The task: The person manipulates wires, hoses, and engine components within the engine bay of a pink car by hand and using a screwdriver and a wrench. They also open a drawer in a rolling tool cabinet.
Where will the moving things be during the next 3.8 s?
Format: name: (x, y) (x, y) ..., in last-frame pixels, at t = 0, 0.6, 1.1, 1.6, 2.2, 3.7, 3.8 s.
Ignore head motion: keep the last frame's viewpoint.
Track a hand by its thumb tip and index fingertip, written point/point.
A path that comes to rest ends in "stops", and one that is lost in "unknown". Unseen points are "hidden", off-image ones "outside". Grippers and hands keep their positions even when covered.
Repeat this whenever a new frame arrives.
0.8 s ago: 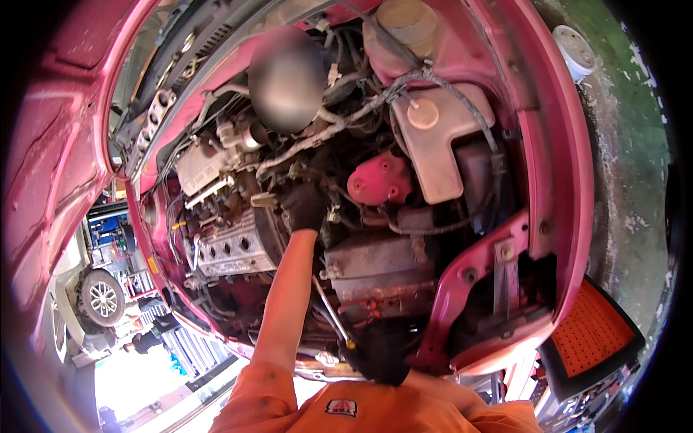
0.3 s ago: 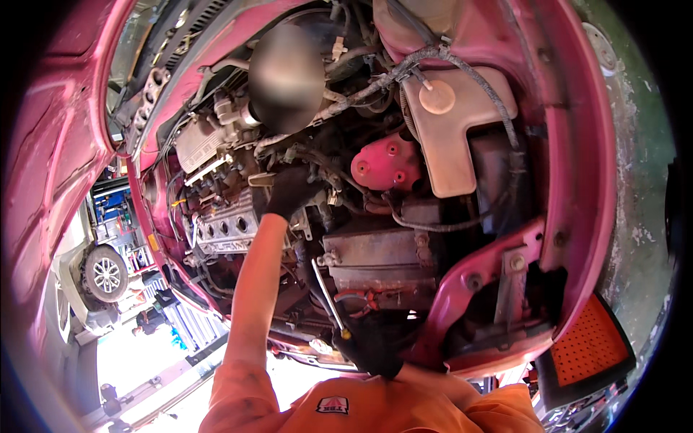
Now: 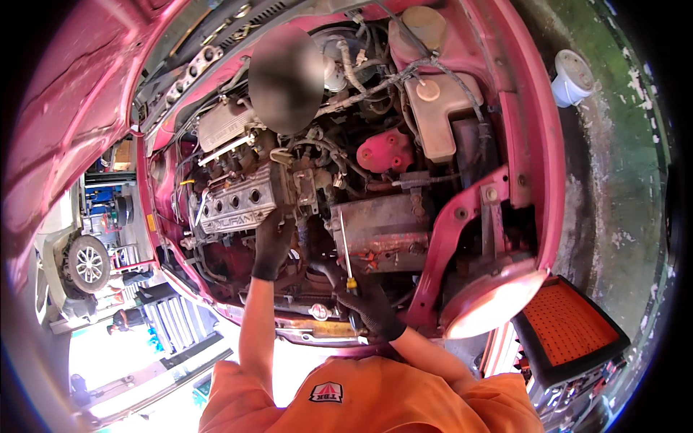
long screwdriver with yellow and black handle: (349, 267) (328, 337) (332, 326) (324, 318) (318, 342) (313, 341) (313, 341)
tool cabinet drawer with silver handle: hidden (503, 409) (503, 409) (503, 409) (503, 409) (499, 393) (500, 391)
left hand: (293, 223)/(295, 210) (345, 360)/(344, 348) (332, 333)/(333, 322) (315, 332)/(313, 322) (312, 351)/(310, 338) (324, 339)/(323, 337) (323, 339)/(322, 336)
right hand: (339, 294)/(336, 274) (387, 355)/(387, 346) (368, 355)/(368, 346) (351, 343)/(355, 332) (476, 408)/(492, 411) (488, 410)/(491, 406) (488, 409)/(490, 405)

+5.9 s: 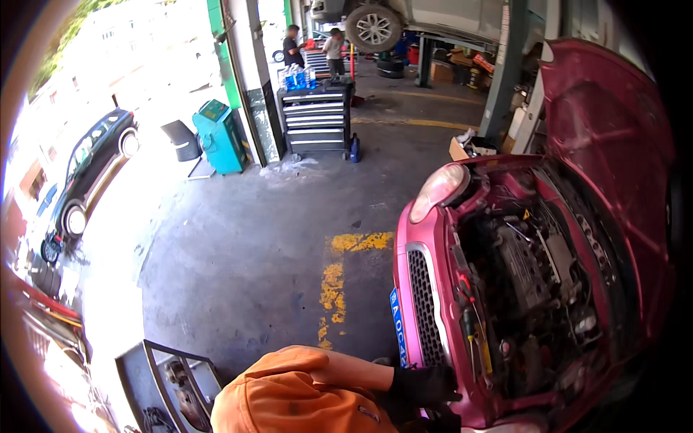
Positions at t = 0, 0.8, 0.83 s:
left hand: (436, 403)/(453, 397) (544, 348)/(547, 349) (553, 343)/(557, 343)
right hand: (421, 420)/(435, 409) (572, 342)/(578, 340) (575, 337)/(582, 334)

